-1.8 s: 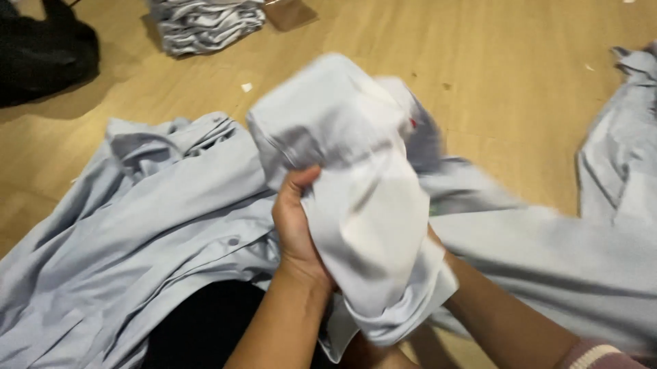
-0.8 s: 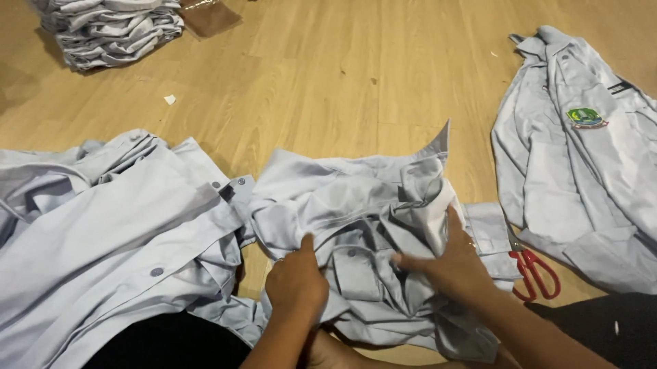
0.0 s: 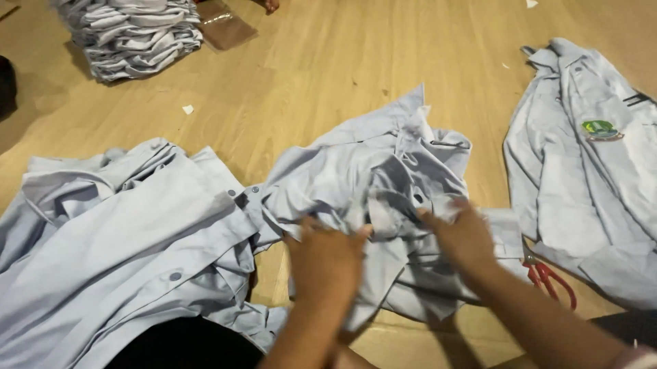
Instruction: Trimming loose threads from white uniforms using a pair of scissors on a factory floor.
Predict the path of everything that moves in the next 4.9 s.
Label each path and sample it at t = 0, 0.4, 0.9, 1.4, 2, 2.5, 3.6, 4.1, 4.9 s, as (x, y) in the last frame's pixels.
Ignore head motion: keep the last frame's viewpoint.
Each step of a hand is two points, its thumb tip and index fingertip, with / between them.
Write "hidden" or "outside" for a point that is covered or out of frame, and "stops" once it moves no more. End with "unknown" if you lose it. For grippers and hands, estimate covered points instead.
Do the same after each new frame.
pale uniform shirt with striped shield badge: (375, 210) (396, 233) (409, 248) (401, 261) (386, 262) (409, 269) (414, 279) (417, 290) (412, 291)
left hand: (369, 227)/(345, 253) (384, 242)/(383, 266) (361, 283)/(388, 277) (394, 245)/(368, 210) (392, 311)/(400, 284) (411, 327)/(414, 265) (442, 351)/(405, 276) (408, 315)/(413, 307) (438, 331)/(438, 334)
right hand: (423, 211)/(445, 210) (470, 255)/(460, 204) (442, 239)/(467, 223) (436, 281)/(420, 242) (383, 215)/(394, 194) (410, 299)/(410, 306) (416, 291)/(438, 277) (448, 292)/(443, 290) (439, 331)/(432, 318)

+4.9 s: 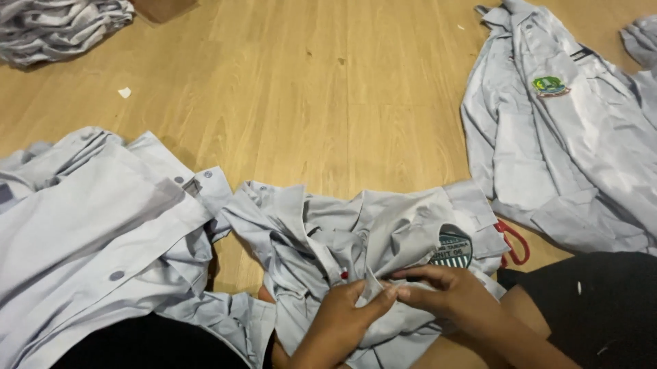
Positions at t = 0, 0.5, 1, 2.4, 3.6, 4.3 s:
red-handled scissors: (510, 240) (510, 240) (510, 240) (510, 240) (492, 232) (529, 195)
left hand: (394, 291)/(396, 294) (394, 296)/(393, 306) (388, 294)/(387, 308) (395, 310)/(397, 290) (397, 306)/(394, 296) (377, 283)/(375, 285)
right hand: (397, 291)/(391, 280) (401, 300)/(399, 299) (400, 295)/(405, 305) (404, 288)/(393, 296) (499, 251)/(504, 235) (513, 214)/(542, 207)

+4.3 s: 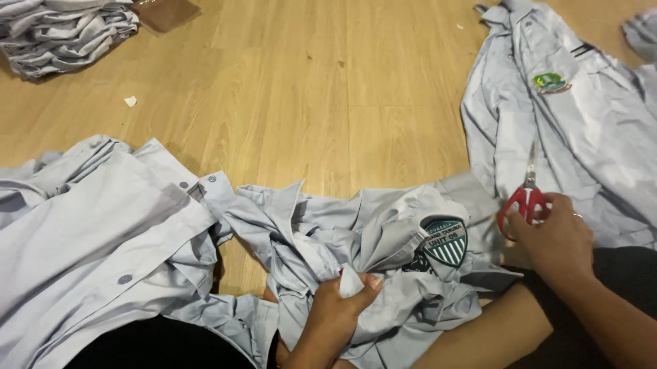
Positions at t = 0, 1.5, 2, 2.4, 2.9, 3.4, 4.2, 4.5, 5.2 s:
pale uniform shirt with striped shield badge: (370, 264) (364, 273) (362, 273) (361, 274) (361, 273) (362, 274) (359, 262) (357, 262) (353, 264)
red-handled scissors: (529, 193) (412, 292) (407, 287) (405, 283) (397, 285) (401, 287) (406, 288) (399, 282) (414, 286)
left hand: (378, 283)/(377, 284) (348, 278)/(339, 244) (349, 278)/(341, 243) (349, 281)/(341, 244) (350, 283)/(340, 244) (353, 285)/(342, 244) (386, 310)/(389, 303) (370, 307)/(384, 295) (387, 324)/(383, 315)
right hand: (513, 212)/(542, 204) (428, 318)/(422, 275) (425, 305)/(416, 265) (423, 294)/(412, 262) (411, 300)/(403, 259) (414, 309)/(409, 266) (385, 306)/(403, 275) (391, 297)/(400, 275) (392, 304)/(410, 288)

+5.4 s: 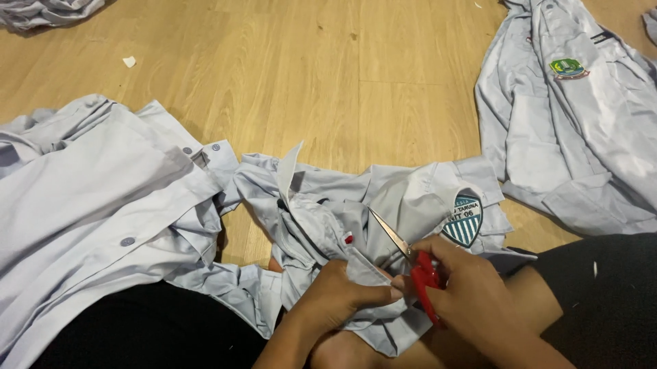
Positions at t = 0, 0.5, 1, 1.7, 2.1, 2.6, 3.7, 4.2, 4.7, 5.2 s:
pale uniform shirt with striped shield badge: (364, 238) (364, 238) (365, 237) (366, 237) (365, 237) (365, 238) (365, 239) (367, 238) (381, 238) (384, 245)
red-handled scissors: (417, 264) (414, 266) (419, 265) (421, 267) (426, 259) (425, 266) (423, 261) (424, 263) (499, 241) (545, 223)
left hand: (397, 297)/(396, 287) (398, 297)/(396, 283) (397, 295)/(393, 282) (398, 299)/(395, 287) (399, 296)/(393, 289) (401, 293)/(395, 284) (392, 266)/(390, 280) (399, 272)/(396, 277) (372, 272)/(382, 241) (351, 224)/(312, 236)
right hand: (399, 286)/(413, 264) (407, 286)/(413, 281) (413, 282)/(407, 267) (406, 280)/(419, 279) (403, 276)/(416, 269) (406, 281)/(422, 277) (405, 278)/(410, 267) (399, 283)/(409, 273) (450, 255)/(468, 248) (497, 226)/(517, 229)

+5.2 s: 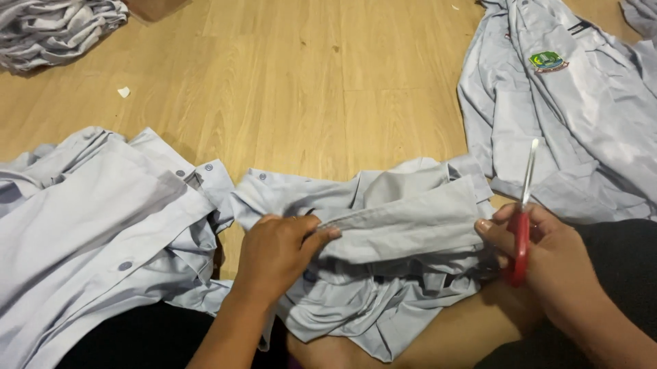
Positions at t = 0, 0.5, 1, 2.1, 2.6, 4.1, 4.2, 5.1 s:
red-handled scissors: (523, 217) (538, 217) (549, 215) (534, 214) (528, 214) (523, 215) stops
left hand: (337, 233)/(301, 247) (279, 238)/(267, 229) (284, 229)/(261, 213) (223, 201)/(207, 246) (246, 242)/(235, 219) (257, 238)/(256, 239) (256, 238)/(254, 238) (253, 239)/(243, 232)
right hand: (478, 224)/(497, 225) (494, 218)/(512, 221) (505, 244)/(504, 221) (495, 213)/(513, 212) (489, 213)/(499, 212) (484, 214)/(497, 213) (484, 213)/(496, 214) (481, 220)/(494, 212)

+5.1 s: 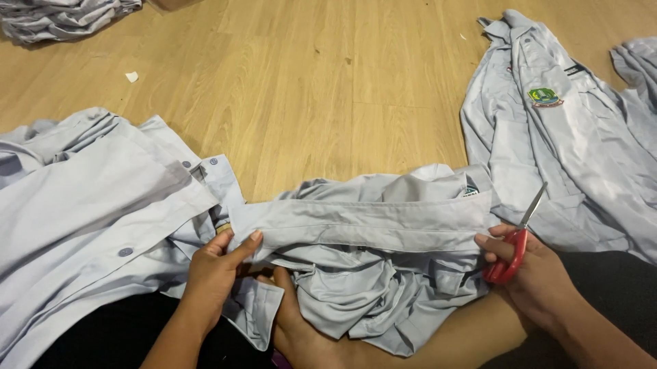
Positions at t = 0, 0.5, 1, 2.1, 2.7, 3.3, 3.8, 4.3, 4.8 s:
pale uniform shirt with striped shield badge: (368, 254) (364, 254) (365, 256) (371, 252) (370, 252) (381, 243) stops
red-handled scissors: (518, 235) (528, 233) (525, 236) (536, 233) (535, 235) (533, 241) stops
left hand: (260, 235)/(248, 227) (234, 226)/(221, 260) (240, 236)/(244, 230) (239, 230)/(239, 225) (244, 235)/(234, 218) (410, 242)/(422, 238) (391, 239)/(414, 239) (409, 239)/(410, 241) (438, 255)/(416, 233)
right hand: (480, 237)/(493, 231) (490, 239)/(501, 227) (488, 242)/(495, 232) (510, 230)/(512, 221) (502, 232)/(513, 226) (495, 236)/(515, 235) (491, 234)/(510, 231) stops

